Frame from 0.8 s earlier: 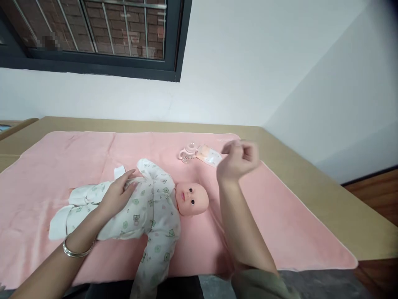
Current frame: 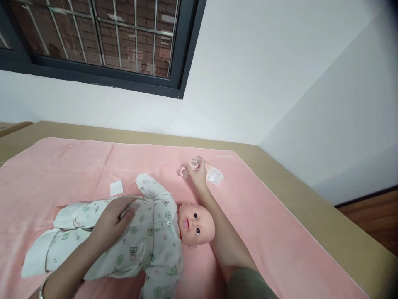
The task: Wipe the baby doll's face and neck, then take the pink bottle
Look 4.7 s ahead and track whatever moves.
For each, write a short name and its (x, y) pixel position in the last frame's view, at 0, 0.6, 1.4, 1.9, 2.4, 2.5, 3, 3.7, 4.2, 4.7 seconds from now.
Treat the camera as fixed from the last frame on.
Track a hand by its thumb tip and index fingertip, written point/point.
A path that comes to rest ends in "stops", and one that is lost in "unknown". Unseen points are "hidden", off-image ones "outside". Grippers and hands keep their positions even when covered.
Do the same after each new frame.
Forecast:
clear bottle cap: (197, 162) (197, 163) (205, 157) (223, 156) (204, 178) (204, 180) (202, 182) (202, 183) (204, 186) (204, 186)
right hand: (187, 166)/(196, 157) (188, 167)/(197, 159) (193, 159)/(205, 152) (221, 156)/(222, 150) (208, 184)/(206, 177) (208, 185)/(206, 179) (206, 191)/(207, 187) (199, 184)/(206, 187) (207, 180)/(209, 183) (205, 181)/(206, 179)

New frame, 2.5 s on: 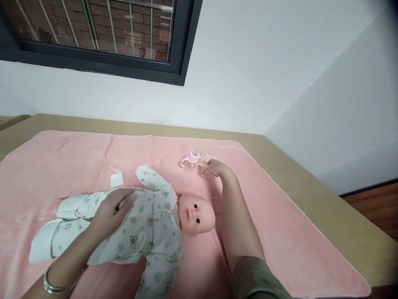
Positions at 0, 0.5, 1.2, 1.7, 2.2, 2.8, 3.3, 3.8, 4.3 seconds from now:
right hand: (208, 176)/(206, 170) (207, 182)/(207, 178) (199, 175)/(206, 178) (208, 170)/(210, 174) (206, 172)/(207, 169) (211, 171)/(210, 169) (200, 162)/(194, 158) (198, 163)/(200, 166) (208, 157)/(205, 159)

